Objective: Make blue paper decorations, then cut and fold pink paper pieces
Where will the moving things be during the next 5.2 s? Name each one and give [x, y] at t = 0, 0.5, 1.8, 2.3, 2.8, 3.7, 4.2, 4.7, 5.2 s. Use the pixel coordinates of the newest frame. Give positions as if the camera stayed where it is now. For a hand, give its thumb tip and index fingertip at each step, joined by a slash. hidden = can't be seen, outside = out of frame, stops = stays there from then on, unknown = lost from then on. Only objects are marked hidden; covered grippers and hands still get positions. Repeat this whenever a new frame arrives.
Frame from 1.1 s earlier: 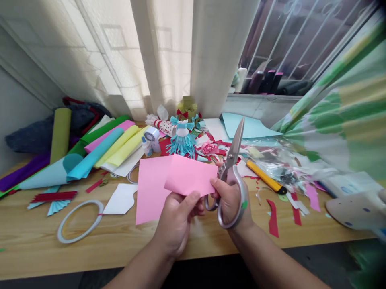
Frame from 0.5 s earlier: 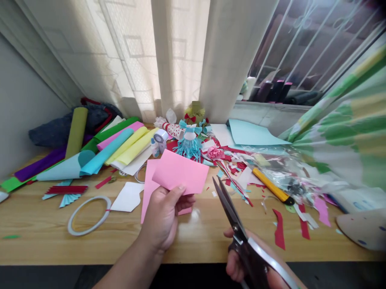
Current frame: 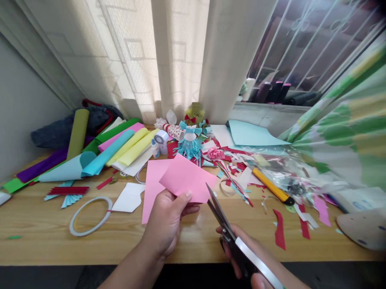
small folded pink paper: [188, 178] [188, 181] [189, 182] [190, 182] [190, 182] [193, 182] [195, 183] [199, 185] [200, 184]
left hand: [193, 189]/[193, 186] [193, 190]/[196, 185] [194, 193]/[195, 184] [193, 193]/[195, 185] [194, 192]/[194, 184] [193, 193]/[195, 188] [192, 192]/[195, 194] [192, 195]/[188, 209] [191, 192]/[185, 206]
right hand: [265, 287]/[216, 232] [252, 277]/[210, 223] [249, 281]/[212, 227] [250, 277]/[212, 229] [251, 278]/[212, 229] outside/[214, 236] outside/[213, 240] outside/[213, 241] outside/[216, 250]

